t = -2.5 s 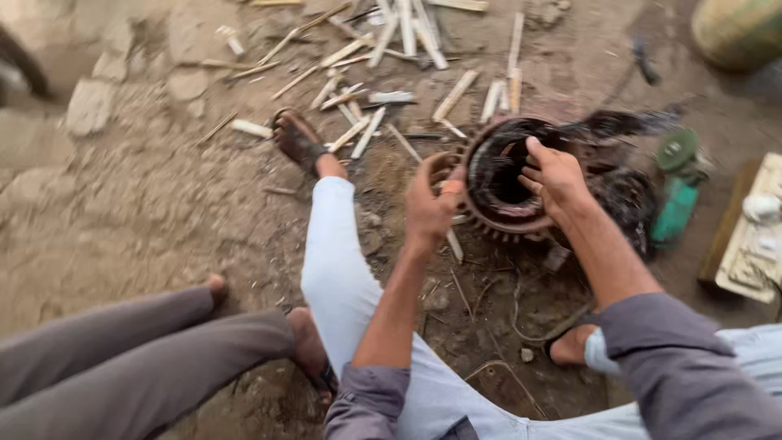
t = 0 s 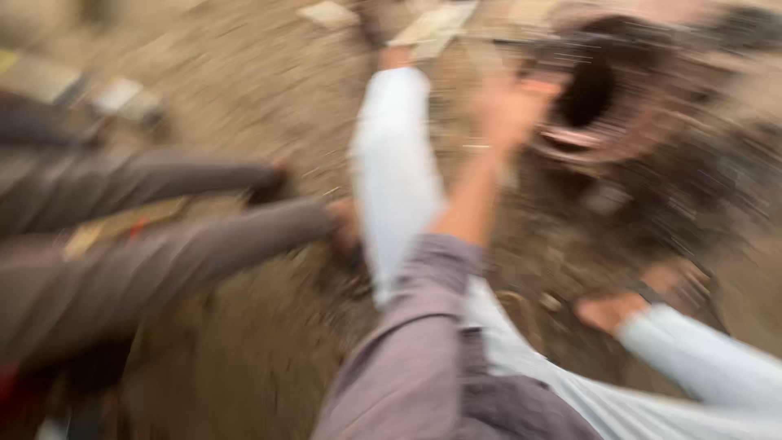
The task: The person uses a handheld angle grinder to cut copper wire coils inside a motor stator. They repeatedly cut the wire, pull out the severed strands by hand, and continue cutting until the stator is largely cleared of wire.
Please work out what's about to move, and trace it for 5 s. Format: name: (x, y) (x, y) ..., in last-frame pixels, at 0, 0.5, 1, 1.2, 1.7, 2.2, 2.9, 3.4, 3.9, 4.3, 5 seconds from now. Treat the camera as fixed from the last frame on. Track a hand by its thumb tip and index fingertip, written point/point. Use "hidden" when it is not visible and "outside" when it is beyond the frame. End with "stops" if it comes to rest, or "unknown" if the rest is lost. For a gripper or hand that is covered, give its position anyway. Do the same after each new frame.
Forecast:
green angle grinder with power cord: hidden hidden outside (758, 128) (749, 116) (763, 96) (741, 78) (763, 87) outside outside outside
left hand: (560, 69)/(513, 47) (715, 229)/(700, 174) (729, 221)/(731, 181) (695, 228)/(698, 197) (735, 238)/(699, 186) (757, 211)/(708, 171) (740, 213)/(694, 156) (723, 230)/(693, 174) outside/(769, 137) outside outside

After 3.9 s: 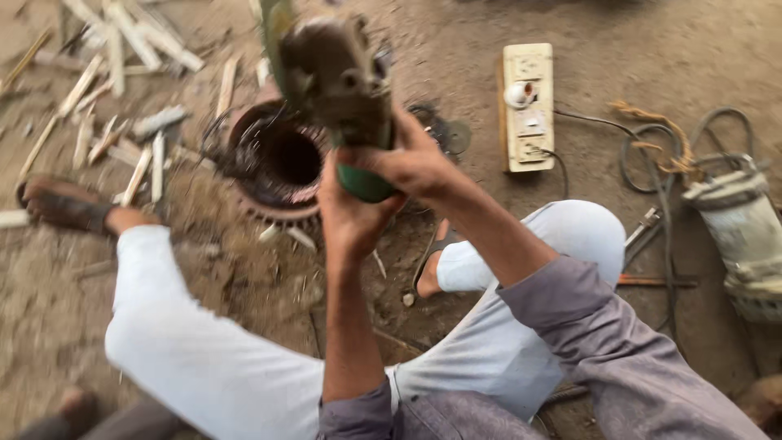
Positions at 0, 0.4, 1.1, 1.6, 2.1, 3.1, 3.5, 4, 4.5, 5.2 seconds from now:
green angle grinder with power cord: (348, 104) (385, 105) (389, 114) (383, 122) (320, 159) (336, 175) (330, 184) (308, 181) (305, 180) (298, 178)
left hand: (408, 188)/(367, 147) (432, 179)/(408, 154) (436, 175)/(418, 162) (426, 192)/(402, 166) (378, 223)/(349, 200) (396, 243)/(373, 212) (399, 234)/(376, 220) (371, 216)/(367, 212) (376, 211)/(370, 207) (366, 210)/(356, 206)
right hand: (348, 160)/(348, 112) (499, 111)/(500, 81) (535, 148)/(531, 125) (453, 111)/(452, 94) (324, 173)/(328, 167) (325, 205)/(331, 181) (322, 210)/(341, 186) (307, 203)/(325, 179) (302, 202)/(320, 177) (293, 199)/(310, 178)

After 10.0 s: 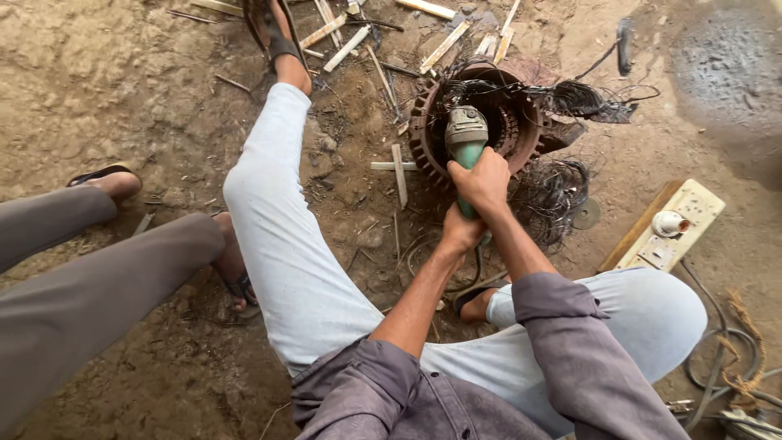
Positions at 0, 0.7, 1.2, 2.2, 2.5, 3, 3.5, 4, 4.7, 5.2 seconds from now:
green angle grinder with power cord: (467, 152) (471, 154) (474, 158) (477, 158) (478, 157) (475, 161) (466, 165) (472, 166) (476, 167) (464, 177)
left hand: (499, 214)/(488, 205) (499, 218)/(493, 213) (506, 222)/(493, 210) (501, 227)/(491, 214) (502, 226)/(492, 215) (496, 224)/(487, 206) (482, 226)/(473, 205) (494, 234)/(479, 212) (497, 237)/(479, 215) (481, 250)/(467, 231)
right hand: (452, 161)/(479, 160) (455, 162)/(482, 165) (458, 166)/(494, 159) (461, 164)/(498, 153) (460, 165)/(497, 153) (457, 164)/(501, 150) (450, 174)/(487, 162) (456, 171)/(495, 161) (562, 156)/(580, 155) (740, 285)/(736, 285)

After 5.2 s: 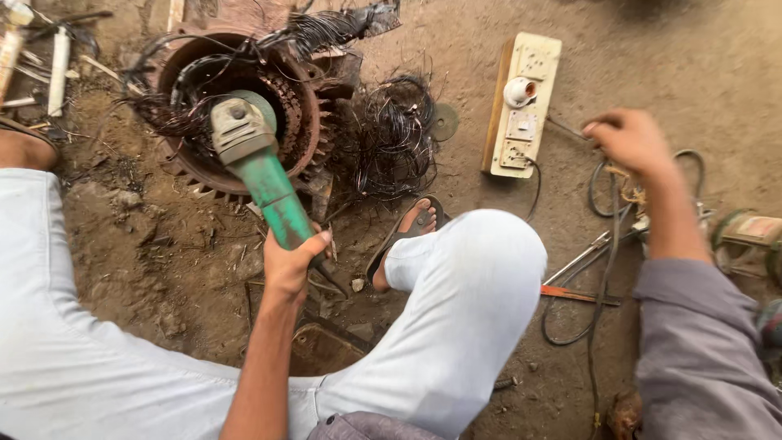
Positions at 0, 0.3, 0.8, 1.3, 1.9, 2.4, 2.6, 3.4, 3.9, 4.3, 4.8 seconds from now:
green angle grinder with power cord: (260, 169) (256, 176) (261, 192) (262, 215) (241, 223) (239, 221) (240, 223) (250, 196) (234, 196) (185, 174) (247, 159)
left hand: (326, 237)/(306, 221) (324, 247)/(306, 232) (325, 266)/(302, 249) (322, 292)/(286, 266) (308, 300)/(276, 276) (305, 300)/(273, 270) (304, 301)/(272, 275) (310, 280)/(266, 249) (297, 287)/(257, 256) (264, 271)/(200, 236) (298, 253)/(204, 230)
right hand: (586, 128)/(585, 127) (517, 141)/(529, 128) (505, 146)/(521, 122) (507, 135)/(528, 120) (521, 155)/(521, 126) (527, 151)/(531, 121) (524, 170)/(534, 153) (499, 177)/(516, 179) (539, 197)/(544, 185) (426, 59)/(446, 13) (274, 137)/(237, 102)

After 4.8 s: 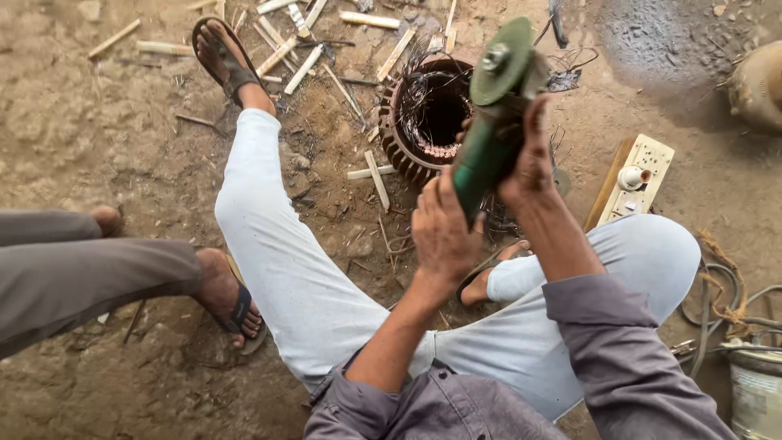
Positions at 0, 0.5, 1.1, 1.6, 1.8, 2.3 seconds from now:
green angle grinder with power cord: (492, 125) (508, 136) (408, 127) (398, 125) stops
left hand: (478, 209)/(443, 161) (442, 147)/(421, 115) (410, 204)/(409, 194) (381, 170)/(374, 148) (385, 182)/(378, 154) (409, 222)/(394, 185)
right hand: (543, 103)/(485, 96) (576, 94)/(489, 104) (435, 97)/(418, 91) (417, 113)/(400, 131) (428, 121)/(404, 133) (397, 154)/(389, 116)

